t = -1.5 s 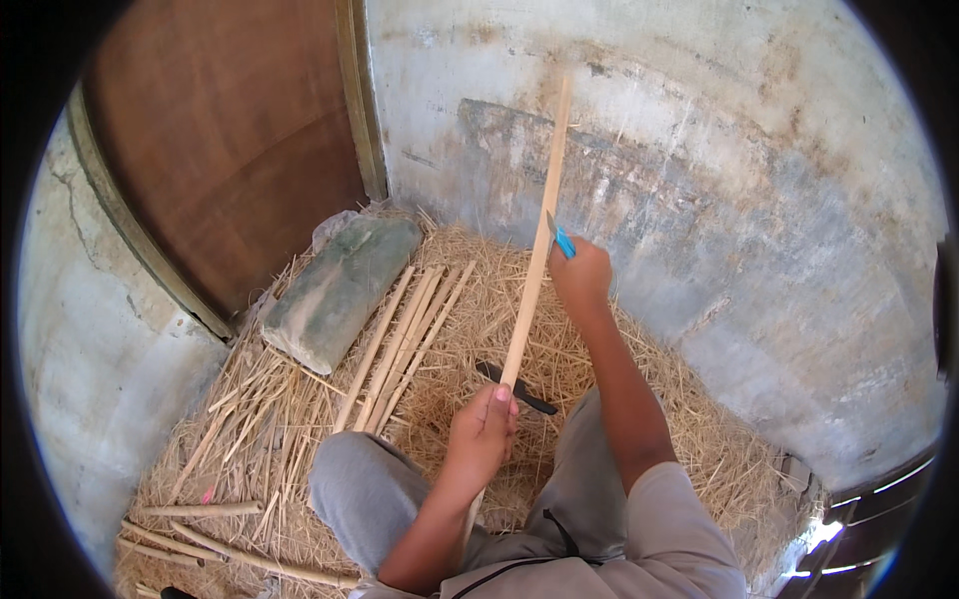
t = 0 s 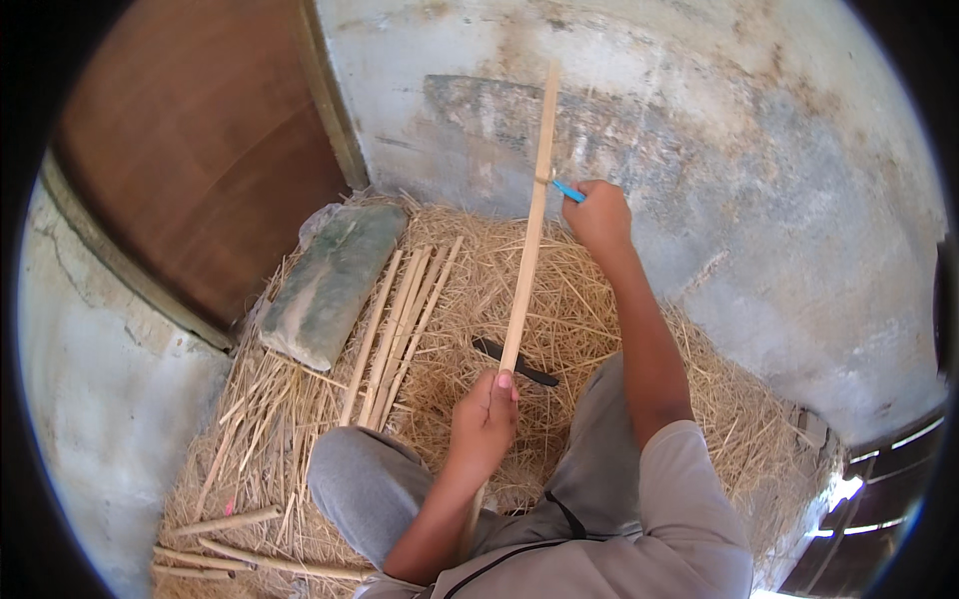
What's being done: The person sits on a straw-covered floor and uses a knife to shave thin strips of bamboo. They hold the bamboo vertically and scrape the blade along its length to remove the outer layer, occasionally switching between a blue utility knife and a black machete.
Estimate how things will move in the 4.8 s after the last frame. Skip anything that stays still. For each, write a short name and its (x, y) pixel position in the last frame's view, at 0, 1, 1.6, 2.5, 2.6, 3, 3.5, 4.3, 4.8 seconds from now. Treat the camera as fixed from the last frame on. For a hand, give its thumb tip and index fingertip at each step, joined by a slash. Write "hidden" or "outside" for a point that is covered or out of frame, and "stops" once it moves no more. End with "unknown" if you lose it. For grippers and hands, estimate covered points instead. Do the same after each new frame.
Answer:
long bamboo strip: (526, 277) (439, 287) (433, 280) (481, 296) (477, 302) (480, 310) (509, 314) (531, 305) (524, 302)
blue utility knife: (571, 193) (544, 337) stops
black machete: (515, 362) (497, 348) (503, 218) (528, 216) (522, 193) (531, 183) (547, 181) (647, 152) (627, 160)
left hand: (503, 379)/(513, 401) (439, 377)/(456, 366) (441, 361)/(449, 389) (482, 373)/(483, 398) (476, 371)/(476, 397) (479, 378)/(480, 403) (499, 388)/(498, 416) (513, 408)/(510, 433) (507, 401)/(499, 426)
right hand: (563, 200)/(565, 203) (520, 373)/(533, 367) (501, 272)/(510, 287) (550, 235)/(562, 234) (553, 234)/(564, 233) (555, 233)/(564, 224) (557, 225)/(563, 221) (639, 192)/(635, 214) (606, 205)/(604, 231)

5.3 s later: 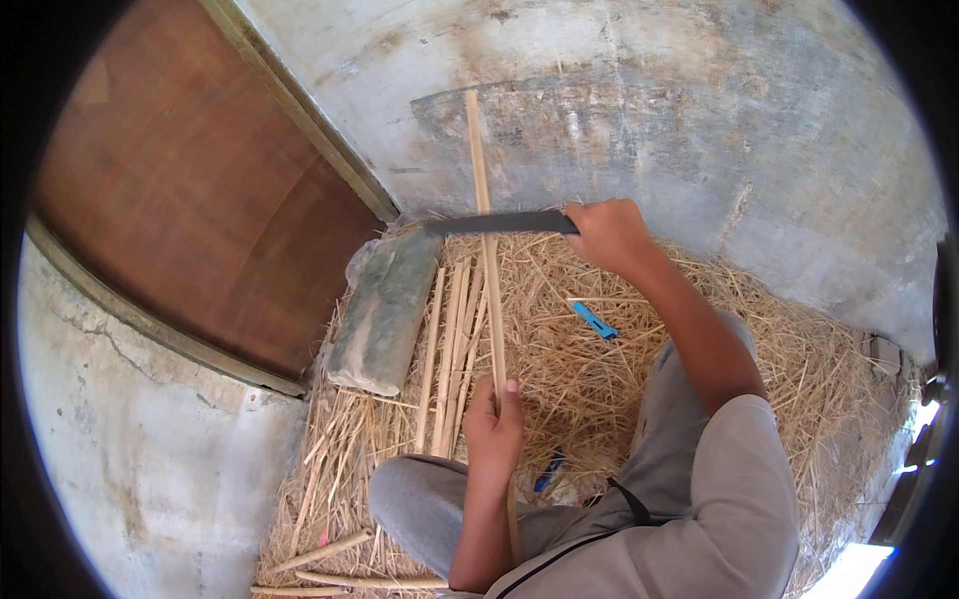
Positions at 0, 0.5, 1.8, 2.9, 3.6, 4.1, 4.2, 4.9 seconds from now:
long bamboo strip: (494, 307) (431, 320) (407, 291) (497, 247) (556, 230) (533, 276) (502, 285) (441, 356)
blue utility knife: (593, 319) (593, 319) (590, 312) (612, 141) (667, 129) (661, 140) (647, 139) (626, 155)
black machete: (517, 222) (586, 208) (556, 361) stops
left hand: (513, 380)/(519, 385) (434, 335)/(452, 327) (379, 284)/(391, 283) (507, 272)/(530, 276) (506, 317)/(512, 321) (437, 433)/(444, 429) (427, 440)/(434, 434) (397, 471)/(395, 459)
right hand: (570, 230)/(580, 223) (579, 232)/(593, 253) (600, 323)/(609, 324) (588, 140)/(587, 144) (673, 92)/(640, 90) (655, 106)/(633, 119) (645, 105)/(619, 122) (617, 119)/(610, 135)

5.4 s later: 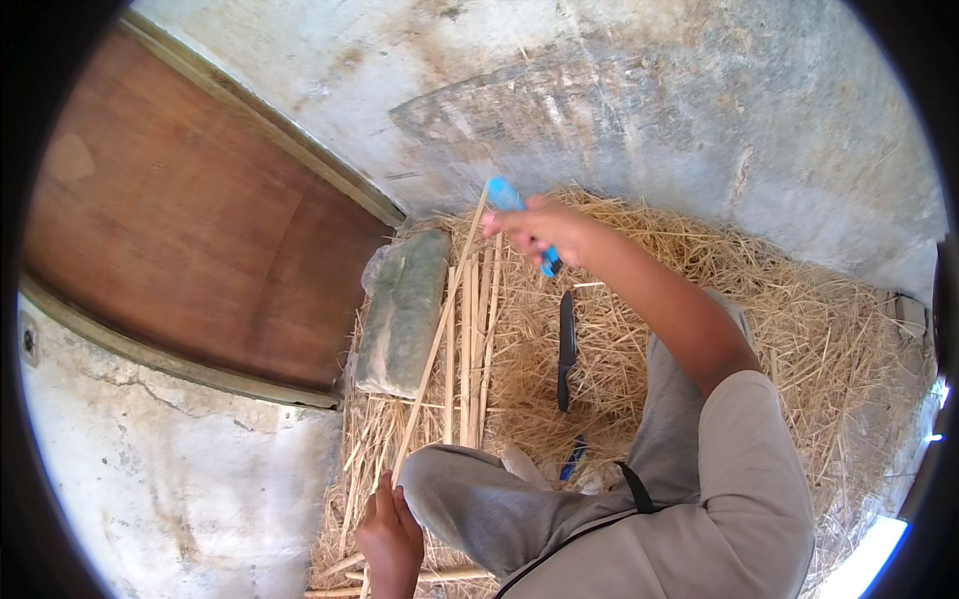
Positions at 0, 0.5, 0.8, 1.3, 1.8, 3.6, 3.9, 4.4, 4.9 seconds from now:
long bamboo strip: (421, 392) (462, 376) (437, 315) (431, 330) (438, 319) (464, 313) (466, 310) (469, 310) (492, 306)
blue utility knife: (520, 222) (549, 159) (479, 263) (494, 306) (474, 334) (496, 283) (498, 258) (495, 200) (536, 195)
left hand: (396, 493)/(385, 475) (431, 452)/(443, 457) (464, 363)/(469, 368) (448, 379)/(460, 368) (452, 367)/(464, 362) (477, 399)/(490, 397) (482, 396)/(494, 396) (488, 404)/(503, 403) (505, 418)/(517, 418)
right hand: (492, 207)/(503, 217) (538, 164)/(544, 175) (479, 272)/(496, 266) (484, 328)/(503, 309) (475, 351)/(494, 327) (489, 298)/(525, 283) (490, 281)/(524, 261) (495, 206)/(519, 190) (527, 201)/(559, 208)

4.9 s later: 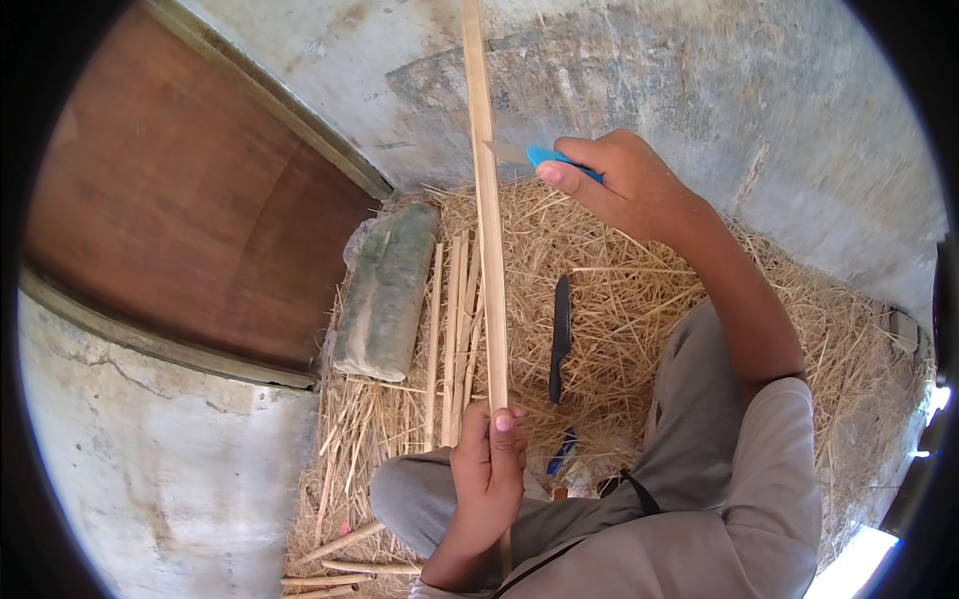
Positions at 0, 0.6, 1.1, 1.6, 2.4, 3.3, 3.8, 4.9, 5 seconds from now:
long bamboo strip: (494, 285) (518, 278) (589, 274) (518, 273) (515, 281) (512, 283) (579, 279) (495, 283) (494, 284)
blue utility knife: (554, 160) (572, 130) outside (574, 197) (553, 210) (545, 171) (641, 59) (515, 297) (514, 295)
left hand: (506, 416)/(519, 415) (521, 416)/(530, 418) (564, 429)/(570, 428) (522, 403)/(524, 405) (520, 412)/(520, 415) (518, 407)/(517, 408) (559, 425)/(553, 415) (505, 403)/(509, 396) (505, 403)/(509, 398)
right hand: (548, 164)/(577, 179) (561, 143)/(598, 156) (663, 12)/(662, 57) (566, 210)/(598, 207) (553, 221)/(589, 218) (539, 187)/(570, 180) (635, 70)/(650, 112) (512, 324)/(550, 293) (514, 317)/(550, 285)

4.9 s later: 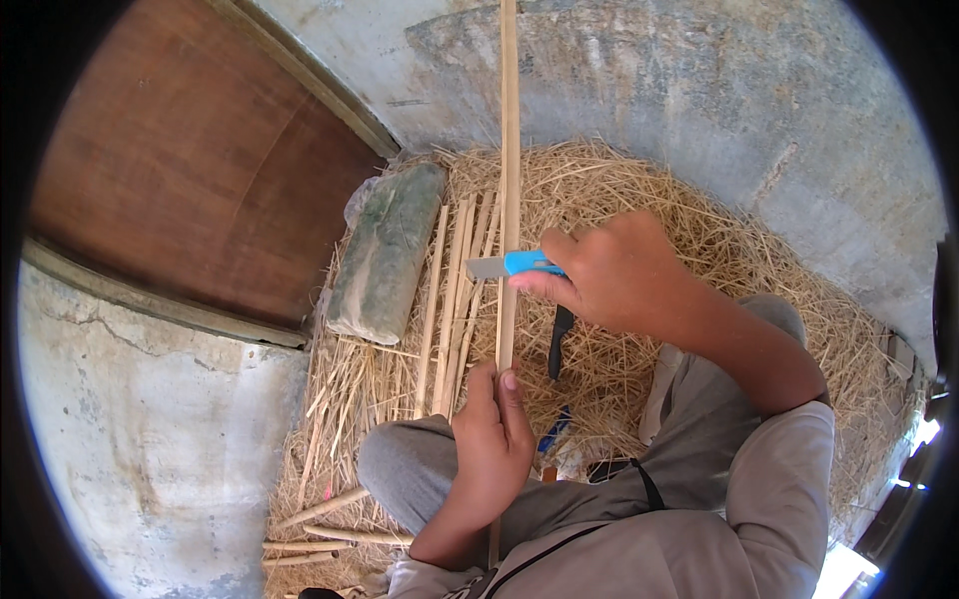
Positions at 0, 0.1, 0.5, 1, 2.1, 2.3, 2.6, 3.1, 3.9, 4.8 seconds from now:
long bamboo strip: (509, 247) (508, 247) (579, 256) (527, 248) (583, 250) (583, 238) (437, 249) (448, 247) (532, 218) (487, 217)
blue utility knife: (532, 264) (531, 261) (659, 76) (548, 267) (630, 154) (643, 140) (606, 196) (546, 247) (567, 225) (510, 267)
left hand: (510, 377)/(514, 370) (510, 377)/(514, 371) (548, 407)/(547, 396) (521, 383)/(521, 376) (567, 390)/(571, 395) (552, 392)/(558, 417) (521, 360)/(509, 377) (499, 304)/(522, 311) (541, 323)/(558, 345) (496, 343)/(509, 364)
right hand: (527, 292)/(569, 263) (530, 285)/(569, 254) (639, 101)/(668, 136) (542, 290)/(583, 273) (583, 156)/(593, 189) (598, 146)/(610, 163) (554, 224)/(588, 209) (500, 285)/(534, 254) (522, 237)/(528, 249) (514, 287)/(547, 263)

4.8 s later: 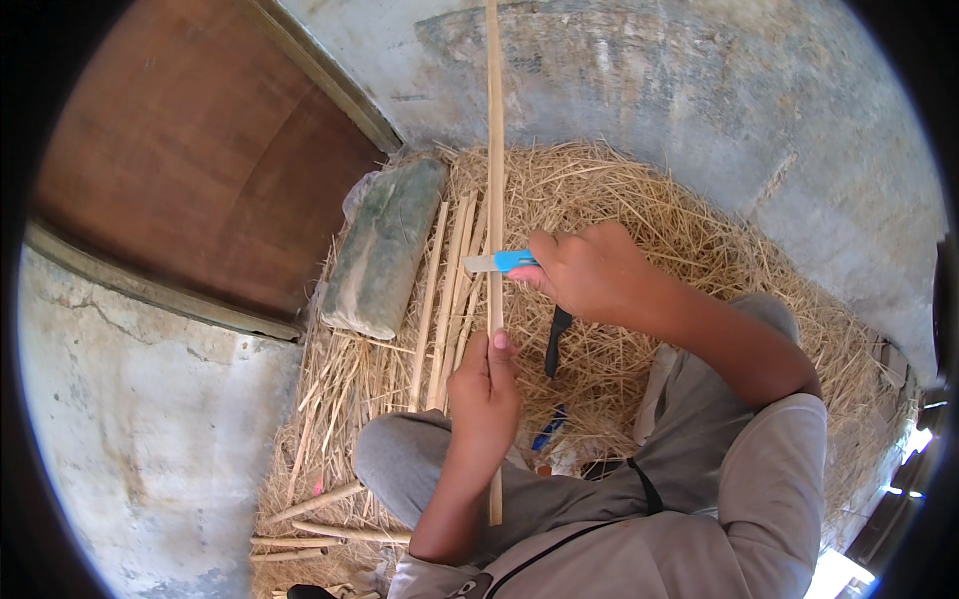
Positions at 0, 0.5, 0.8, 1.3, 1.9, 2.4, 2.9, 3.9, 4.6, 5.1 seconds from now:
long bamboo strip: (496, 210) (541, 221) (509, 216) (560, 158) (532, 136) (520, 142) (414, 178) (417, 359) (441, 305) (457, 324)
blue utility knife: (517, 261) (592, 98) (586, 136) (606, 134) (538, 223) (532, 234) (636, 130) (607, 180) (641, 116) (530, 201)
left hand: (501, 336)/(512, 358) (538, 361)/(541, 383) (511, 363)/(517, 377) (561, 382)/(550, 370) (509, 352)/(514, 368) (495, 357)/(499, 371) (480, 375)/(500, 383) (426, 357)/(401, 346) (452, 302)/(458, 304) (448, 242)/(467, 245)
right hand: (521, 280)/(554, 258) (594, 117)/(622, 134) (578, 149)/(594, 180) (560, 146)/(552, 161) (538, 242)/(564, 232) (531, 266)/(574, 241) (600, 131)/(605, 160) (578, 212)/(580, 225) (614, 106)/(607, 132) (527, 206)/(551, 221)

